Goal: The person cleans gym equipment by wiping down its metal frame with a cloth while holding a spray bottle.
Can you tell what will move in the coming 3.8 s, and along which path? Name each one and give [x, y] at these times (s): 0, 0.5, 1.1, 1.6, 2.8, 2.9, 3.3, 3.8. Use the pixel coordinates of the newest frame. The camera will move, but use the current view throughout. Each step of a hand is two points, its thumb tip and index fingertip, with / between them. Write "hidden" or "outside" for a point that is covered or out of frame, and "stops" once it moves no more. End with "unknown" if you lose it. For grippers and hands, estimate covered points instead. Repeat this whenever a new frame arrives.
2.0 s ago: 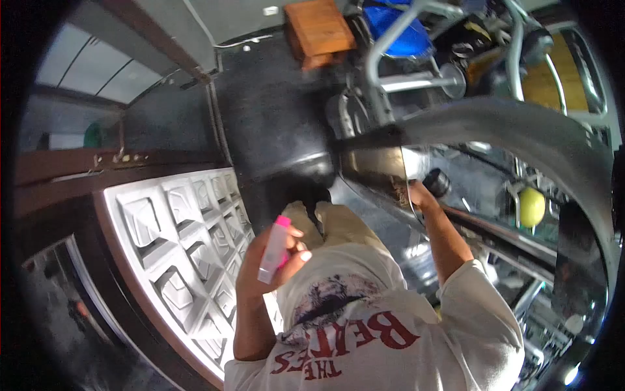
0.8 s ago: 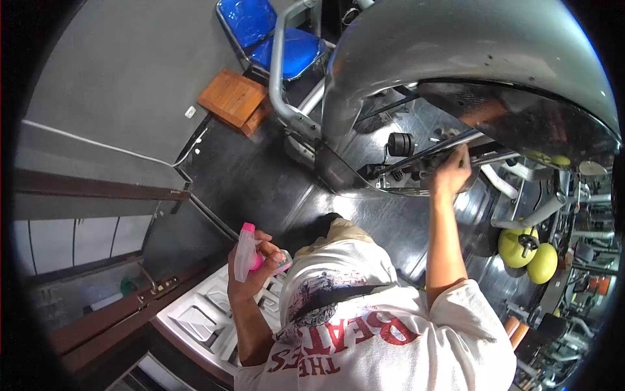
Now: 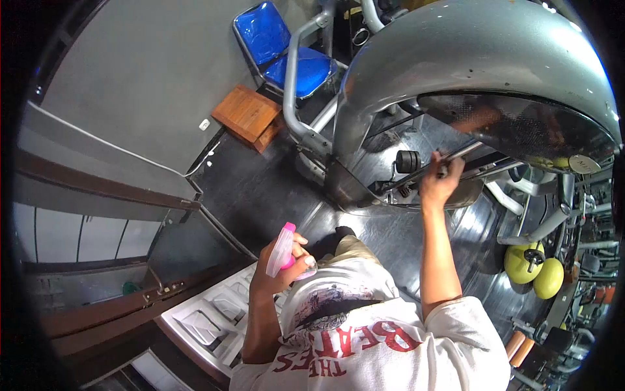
pink and clear spray bottle: [285, 253] [260, 259] [269, 226] [277, 192] [227, 221] [224, 214] [231, 183] [252, 152]
patterned cleaning cloth: [442, 166] [471, 156] [490, 160] [470, 167] [325, 203] [304, 202] [288, 132] [314, 117]
left hand: [309, 260]/[302, 259] [284, 263]/[277, 257] [293, 236]/[287, 226] [300, 204]/[296, 187] [245, 223]/[240, 208] [241, 214]/[237, 199] [243, 180]/[238, 178] [261, 151]/[262, 147]
right hand: [435, 153]/[442, 155] [462, 146]/[467, 148] [484, 143]/[484, 142] [460, 150]/[465, 149] [331, 186]/[323, 190] [307, 188]/[301, 189] [287, 121]/[286, 121] [318, 104]/[318, 106]

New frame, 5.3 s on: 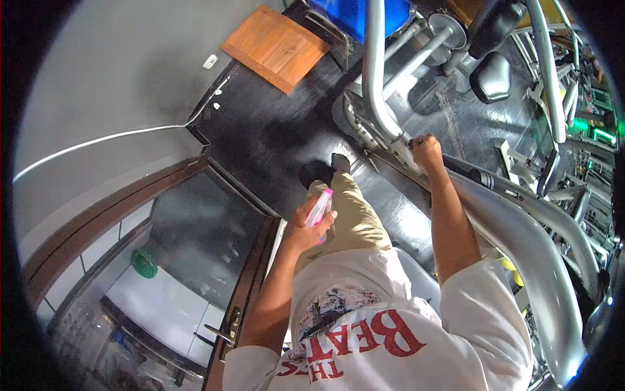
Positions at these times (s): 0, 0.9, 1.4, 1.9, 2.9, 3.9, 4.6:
pink and clear spray bottle: [318, 212] [283, 219] [277, 223] [269, 222] [255, 227] [219, 225] [225, 241]
patterned cleaning cloth: [416, 146] [413, 159] [412, 161] [422, 157] [401, 141] [396, 143] [419, 169]
left hand: [334, 215]/[328, 209] [301, 217]/[296, 213] [295, 219]/[290, 214] [287, 216]/[282, 211] [272, 221]/[266, 216] [232, 215]/[225, 208] [239, 231]/[232, 225]
right hand: [416, 138]/[416, 140] [413, 164]/[411, 158] [408, 164]/[409, 157] [418, 157]/[420, 158] [393, 159]/[394, 151] [389, 159]/[388, 146] [405, 173]/[409, 171]

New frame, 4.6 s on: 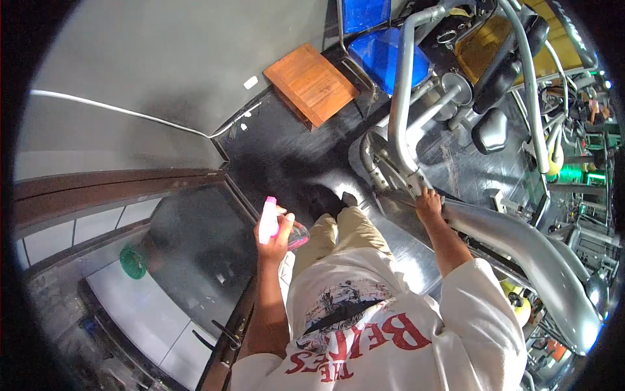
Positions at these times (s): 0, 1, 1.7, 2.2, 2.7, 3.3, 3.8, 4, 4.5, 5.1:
pink and clear spray bottle: [273, 224] [302, 216] [355, 120] [373, 109] [384, 102] [394, 88] [394, 92] [384, 93] [368, 102] [364, 99]
patterned cleaning cloth: [430, 198] [414, 166] [408, 129] [411, 88] [408, 70] [405, 111] [422, 72] [410, 71] [409, 117] [405, 121]
left hand: [289, 217]/[284, 210] [322, 219]/[319, 214] [375, 126]/[368, 123] [389, 117]/[382, 111] [401, 109]/[393, 105] [410, 91]/[402, 92] [408, 95]/[400, 96] [399, 98]/[392, 97] [383, 104]/[376, 102] [382, 100]/[374, 99]
right hand: [418, 201]/[421, 200] [408, 168]/[408, 164] [405, 135]/[403, 131] [408, 89]/[408, 91] [406, 69]/[406, 69] [403, 115]/[402, 110] [417, 69]/[419, 69] [408, 70]/[407, 67] [407, 118]/[405, 115] [403, 121]/[402, 120]

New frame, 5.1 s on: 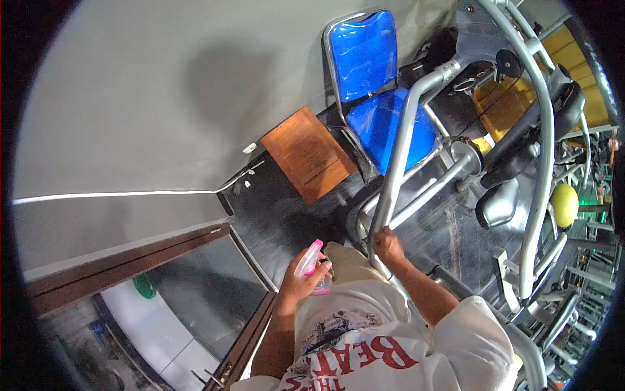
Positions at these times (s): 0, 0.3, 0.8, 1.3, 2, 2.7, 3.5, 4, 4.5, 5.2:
pink and clear spray bottle: [311, 262] [313, 259] [295, 280] [272, 311] [264, 316] [280, 307] [266, 319] [292, 311] [285, 311] [298, 290]
patterned cleaning cloth: [379, 239] [398, 189] [378, 244] [387, 219] [387, 248] [379, 242] [385, 210] [379, 250] [390, 207] [386, 279]
left hand: [328, 265]/[323, 258] [332, 262]/[327, 256] [313, 286]/[308, 278] [286, 317]/[282, 309] [277, 319]/[275, 312] [297, 311]/[292, 303] [281, 318]/[276, 312] [307, 313]/[303, 306] [301, 313]/[297, 306] [314, 291]/[308, 284]
right hand: [376, 241]/[376, 238] [396, 187]/[397, 187] [377, 244]/[377, 242] [384, 217]/[386, 217] [384, 249]/[386, 246] [375, 245]/[376, 242] [382, 215]/[382, 212] [375, 249]/[378, 248] [388, 205]/[390, 204] [385, 279]/[383, 274]

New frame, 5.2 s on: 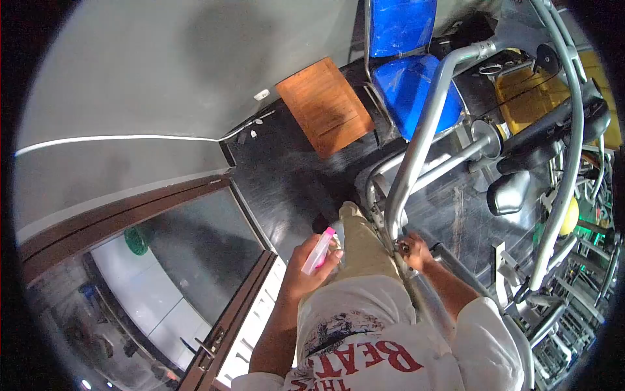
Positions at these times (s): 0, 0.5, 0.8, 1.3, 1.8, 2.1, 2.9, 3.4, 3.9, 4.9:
pink and clear spray bottle: [319, 251] [298, 272] [260, 283] [256, 301] [272, 292] [283, 269] [317, 231] [279, 235] [267, 231] [272, 218]
patterned cleaning cloth: [404, 248] [425, 156] [401, 216] [408, 199] [398, 243] [427, 150] [431, 148] [400, 248] [401, 173] [405, 152]
left hand: [339, 254]/[332, 245] [317, 275]/[312, 265] [279, 281]/[274, 273] [274, 303]/[270, 296] [291, 295]/[286, 287] [306, 271]/[300, 263] [339, 237]/[333, 226] [297, 240]/[293, 230] [281, 236]/[278, 227] [286, 217]/[283, 212]
right hand: [403, 248]/[401, 242] [423, 156]/[426, 151] [398, 215]/[398, 212] [403, 197]/[407, 195] [395, 247]/[397, 244] [422, 153]/[423, 148] [427, 152]/[430, 146] [399, 251]/[401, 247] [393, 178]/[395, 175] [393, 165]/[398, 162]

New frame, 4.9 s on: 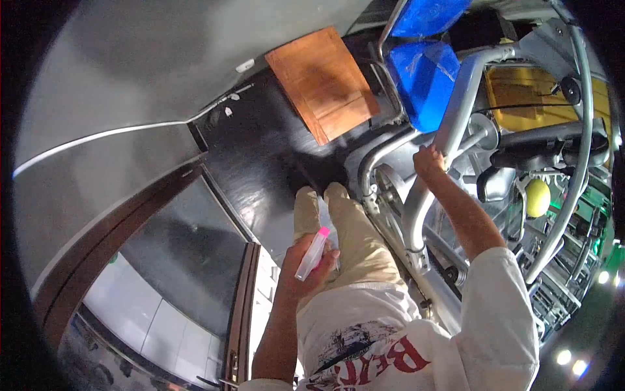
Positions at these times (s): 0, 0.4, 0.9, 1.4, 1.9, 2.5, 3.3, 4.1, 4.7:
pink and clear spray bottle: [313, 254] [309, 252] [314, 248] [308, 251] [303, 257] [315, 258] [321, 270] [341, 273] [327, 267]
patterned cleaning cloth: [430, 152] [430, 150] [411, 192] [410, 189] [418, 163] [408, 211] [427, 146] [401, 205] [399, 218]
left hand: [334, 253]/[326, 245] [328, 249]/[319, 240] [331, 246]/[324, 238] [326, 250]/[319, 242] [320, 258]/[312, 251] [337, 256]/[328, 248] [340, 271]/[333, 262] [363, 277]/[355, 265] [350, 272]/[340, 260]
right hand: [417, 165]/[421, 162] [416, 166]/[418, 162] [408, 198]/[409, 192] [411, 196]/[411, 191] [412, 172]/[414, 172] [395, 225]/[397, 220] [421, 157]/[423, 152] [403, 219]/[403, 213] [398, 227]/[396, 220]

